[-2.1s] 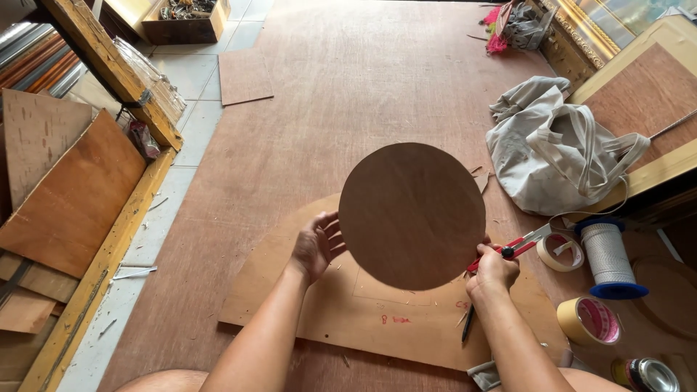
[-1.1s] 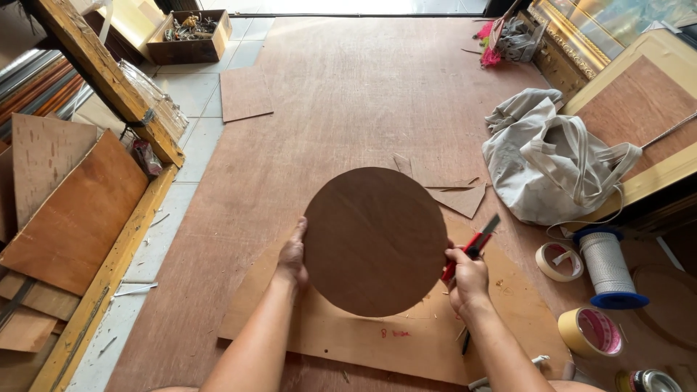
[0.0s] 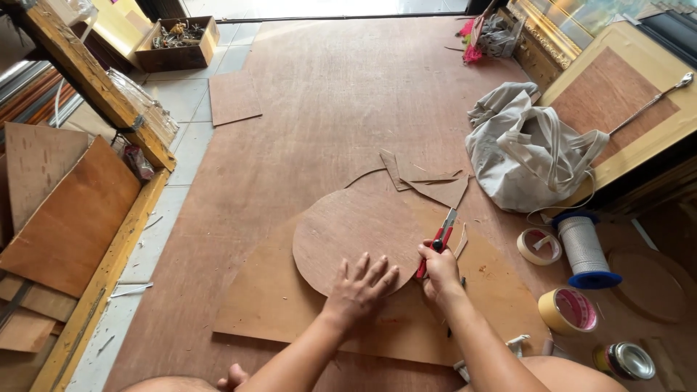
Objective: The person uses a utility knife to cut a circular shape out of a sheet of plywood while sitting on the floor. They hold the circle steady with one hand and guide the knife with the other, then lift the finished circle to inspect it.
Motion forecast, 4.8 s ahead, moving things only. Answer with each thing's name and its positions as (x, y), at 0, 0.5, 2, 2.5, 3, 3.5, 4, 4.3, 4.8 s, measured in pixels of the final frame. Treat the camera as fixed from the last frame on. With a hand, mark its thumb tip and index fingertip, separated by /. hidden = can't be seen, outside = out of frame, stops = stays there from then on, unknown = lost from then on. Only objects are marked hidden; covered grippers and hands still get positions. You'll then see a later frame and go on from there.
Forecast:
round plywood disc: (357, 240) (292, 175) (258, 204) (274, 207) (254, 209) (245, 215) (241, 211) (238, 208) (233, 215)
red utility knife: (438, 244) (442, 235) (503, 281) stops
arched tan work board: (381, 294) (381, 294) (385, 264) (361, 293) (356, 298) stops
black pen: (451, 327) (451, 327) (451, 327) (451, 327) (451, 327) (451, 327) (451, 327) (451, 327) (454, 307)
left hand: (389, 300)/(396, 268) (242, 149)/(248, 148) (185, 199)/(192, 212) (204, 203)/(208, 215) (179, 205)/(184, 224) (170, 205)/(175, 221) (166, 198)/(172, 215) (163, 203)/(169, 219) (154, 208)/(163, 226)
right hand: (421, 245)/(426, 242) (426, 240)/(433, 240) (356, 281)/(361, 249) (355, 308)/(367, 265) (402, 245)/(431, 225) (391, 249)/(406, 225) (340, 278)/(339, 252) (364, 265)/(378, 234) (425, 237)/(451, 220)

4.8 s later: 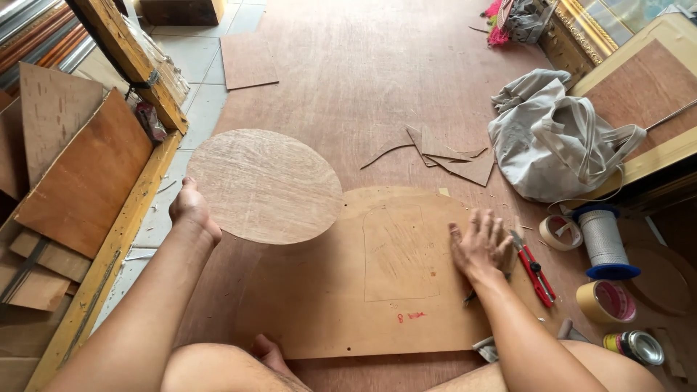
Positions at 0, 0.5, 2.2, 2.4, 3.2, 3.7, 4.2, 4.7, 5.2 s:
round plywood disc: (265, 186) (266, 184) (268, 163) (304, 178) (350, 229) (346, 228) (346, 229) (349, 231) (354, 228)
red utility knife: (533, 268) (533, 268) (533, 268) (533, 268) (533, 268) (574, 287) (574, 285) (574, 285) hidden
left hand: (187, 173)/(190, 193) (189, 173)/(193, 192) (184, 150)/(194, 148) (231, 155)/(248, 154) (300, 186)/(308, 188) (289, 186)/(295, 187) (293, 184)/(298, 185) (296, 187)/(300, 189) (306, 178)/(314, 187)
right hand: (450, 222)/(474, 207) (344, 279)/(341, 239) (328, 231)/(348, 218) (272, 330)/(258, 300) (458, 261)/(481, 237) (490, 241)/(518, 230) (470, 232)/(501, 215) (468, 226)/(492, 209) (525, 231)/(542, 225)

